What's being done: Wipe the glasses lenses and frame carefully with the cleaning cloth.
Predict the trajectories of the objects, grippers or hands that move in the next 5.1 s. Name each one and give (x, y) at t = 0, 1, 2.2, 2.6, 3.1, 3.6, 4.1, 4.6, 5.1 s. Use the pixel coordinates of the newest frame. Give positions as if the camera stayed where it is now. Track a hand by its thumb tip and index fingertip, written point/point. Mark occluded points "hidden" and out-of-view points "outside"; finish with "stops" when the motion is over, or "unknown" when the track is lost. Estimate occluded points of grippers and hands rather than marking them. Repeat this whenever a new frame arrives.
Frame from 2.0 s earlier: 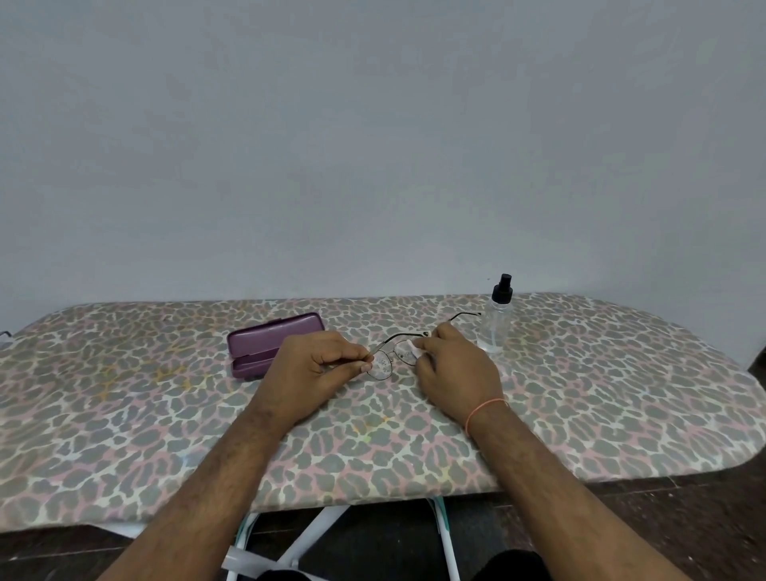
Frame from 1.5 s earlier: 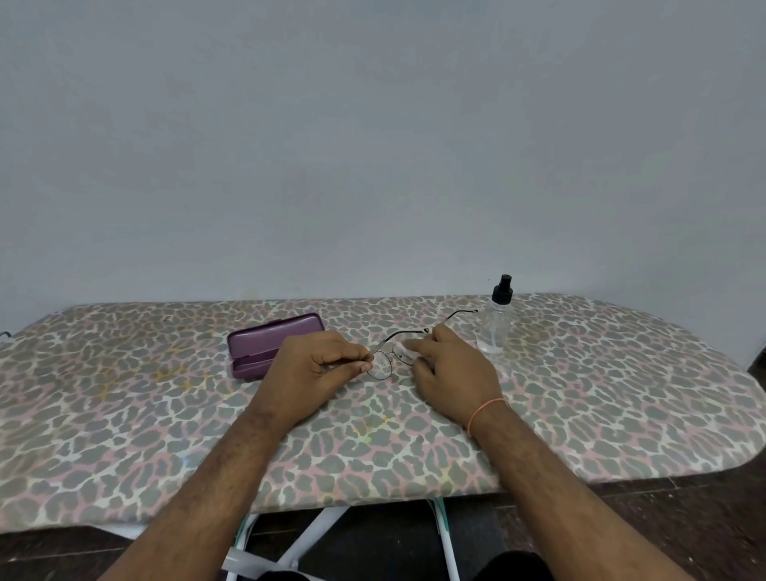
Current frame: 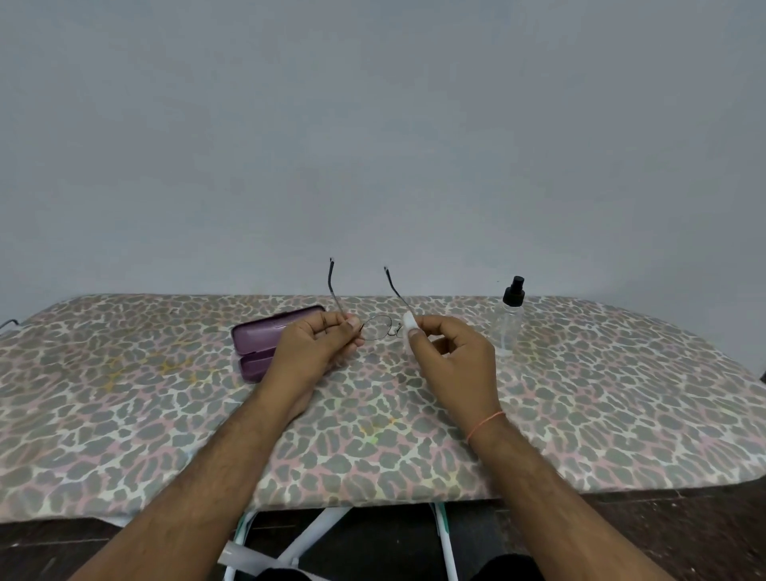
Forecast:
wire-rimmed eyeglasses: (390, 323) (368, 334) (373, 327) (377, 328) (373, 332) (372, 332) (369, 332) (382, 336) (399, 340)
white cleaning cloth: (410, 322) (381, 324) (366, 342) (394, 353) (389, 350) (388, 349) (382, 338) (405, 342) (440, 336)
right hand: (415, 325)/(412, 321) (387, 336)/(383, 323) (375, 350)/(370, 343) (386, 346)/(383, 341) (386, 347)/(383, 340) (384, 344)/(381, 337) (388, 336)/(385, 327) (399, 335)/(396, 328) (443, 326)/(443, 326)

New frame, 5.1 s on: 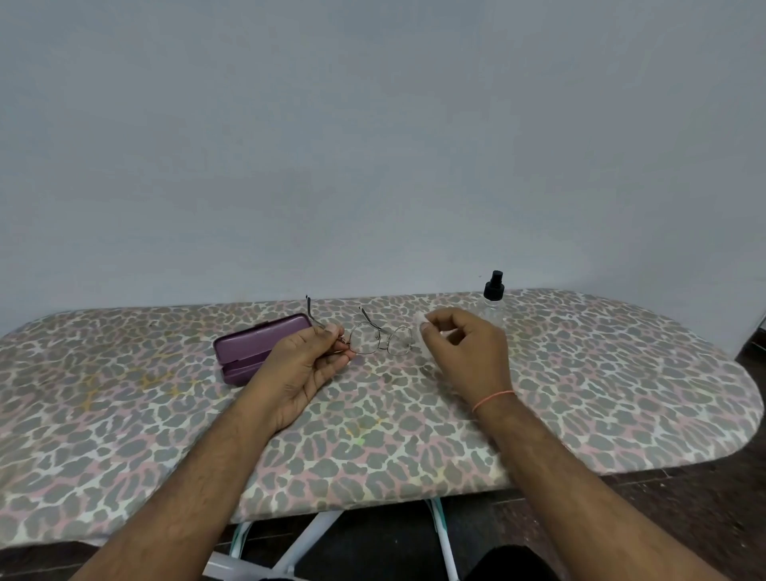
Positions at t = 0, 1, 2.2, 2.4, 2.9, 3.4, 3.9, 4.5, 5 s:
wire-rimmed eyeglasses: (383, 340) (383, 340) (383, 340) (383, 342) (384, 343) (383, 343) (390, 346) (388, 359) (380, 350)
white cleaning cloth: (424, 333) (414, 339) (398, 343) (408, 340) (407, 341) (408, 342) (429, 330) (418, 338) (397, 349)
left hand: (337, 330)/(348, 337) (336, 331)/(346, 337) (337, 332)/(348, 340) (339, 332)/(348, 340) (339, 332)/(349, 340) (340, 334)/(349, 340) (343, 338)/(350, 349) stops
right hand: (426, 324)/(426, 324) (414, 335)/(413, 330) (398, 340)/(399, 337) (410, 337)/(409, 335) (408, 339)/(409, 338) (409, 342)/(408, 341) (434, 319)/(435, 315) (425, 329)/(424, 331) (406, 347)/(399, 339)

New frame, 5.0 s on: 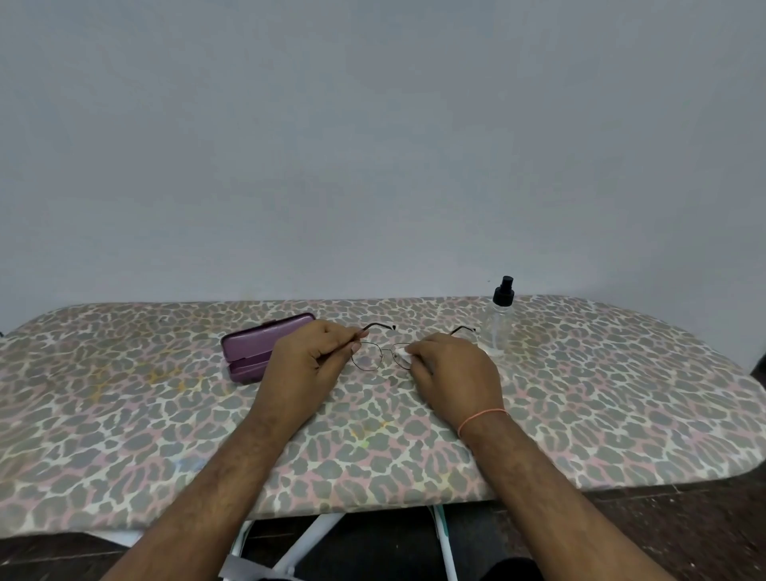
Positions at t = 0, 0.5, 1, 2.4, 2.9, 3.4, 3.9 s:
white cleaning cloth: (403, 352) (408, 348) (408, 346) (368, 359) (401, 368) (461, 371) (470, 382)
right hand: (413, 351)/(405, 343) (414, 347)/(410, 345) (414, 345)/(411, 345) (371, 346)/(375, 347) (387, 358)/(386, 358) (466, 364)/(459, 355) (464, 336)/(458, 320)

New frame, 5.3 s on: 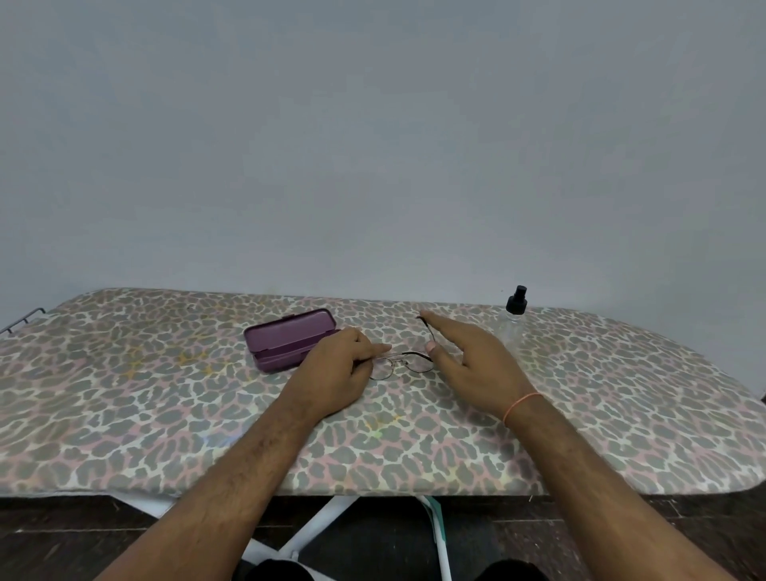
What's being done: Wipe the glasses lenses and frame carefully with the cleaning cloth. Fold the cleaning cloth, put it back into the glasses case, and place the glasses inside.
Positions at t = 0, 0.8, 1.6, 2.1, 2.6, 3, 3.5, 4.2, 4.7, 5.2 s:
wire-rimmed eyeglasses: (399, 359) (387, 365) (392, 368) (406, 383) stops
white cleaning cloth: hidden hidden hidden hidden (480, 381) (458, 355) (389, 328) (325, 334) (305, 320) (300, 334)
left hand: (369, 355)/(390, 339) (372, 347)/(379, 331) (366, 334)/(374, 322) (366, 339)/(376, 328) (369, 338)/(380, 328) (440, 371)/(447, 335) (384, 345)/(387, 307) (309, 326)/(316, 315) (260, 312)/(276, 312) (259, 335)/(268, 328)
right hand: (432, 340)/(424, 307) (409, 358)/(391, 340) (416, 371)/(402, 362) (460, 388)/(449, 372) (486, 388)/(492, 381) (471, 350)/(475, 360) (399, 324)/(389, 327) (349, 325)/(339, 325) (345, 304)/(332, 303) (317, 331)/(325, 324)

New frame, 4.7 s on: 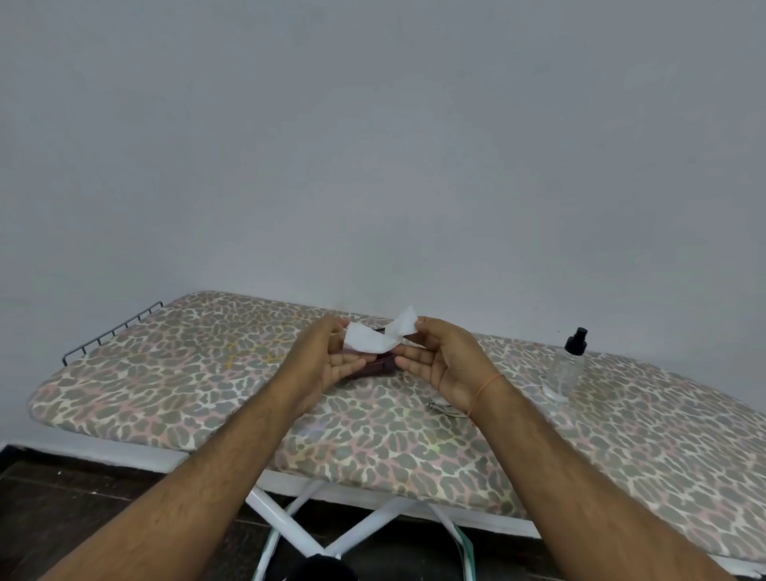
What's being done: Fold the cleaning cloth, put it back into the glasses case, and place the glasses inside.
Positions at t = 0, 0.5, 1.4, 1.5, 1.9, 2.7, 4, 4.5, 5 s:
wire-rimmed eyeglasses: (451, 410) (451, 410) (451, 410) (451, 410) (451, 410) (451, 410) (427, 377) (389, 387) (385, 388)
white cleaning cloth: (381, 337) (372, 344) (368, 357) (368, 356) (370, 358) (383, 361) stops
left hand: (343, 325)/(355, 327) (335, 345)/(343, 340) (337, 356)/(341, 367) (345, 350)/(334, 371) (357, 365)/(354, 363) (399, 366)/(398, 352) (415, 334)/(421, 344) (422, 366)/(426, 367) (409, 372)/(415, 371)
right hand: (416, 326)/(403, 324) (389, 348)/(393, 342) (405, 351)/(391, 358) (407, 350)/(394, 362) (405, 354)/(390, 360) (462, 375)/(451, 364) (465, 387)/(466, 361) (434, 391)/(411, 343) (417, 401)/(402, 351)

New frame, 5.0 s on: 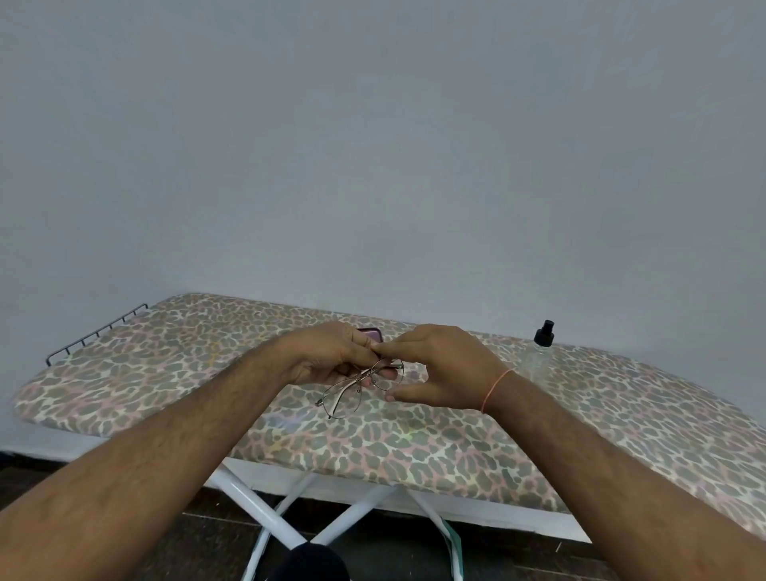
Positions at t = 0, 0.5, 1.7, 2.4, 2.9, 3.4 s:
wire-rimmed eyeglasses: (361, 382) (374, 352) (351, 341) (350, 354) stops
purple glasses case: (369, 337) (369, 337) (369, 337) (334, 331) (333, 330) (339, 335)
left hand: (382, 365)/(389, 364) (351, 306)/(361, 316) (329, 356)/(332, 324) (330, 362)/(335, 341) (331, 370)/(316, 320) (331, 373)/(328, 337)
right hand: (388, 391)/(374, 344) (391, 362)/(384, 328) (368, 351)/(369, 323) (370, 362)/(369, 345) (365, 374)/(374, 330) (368, 371)/(376, 322)

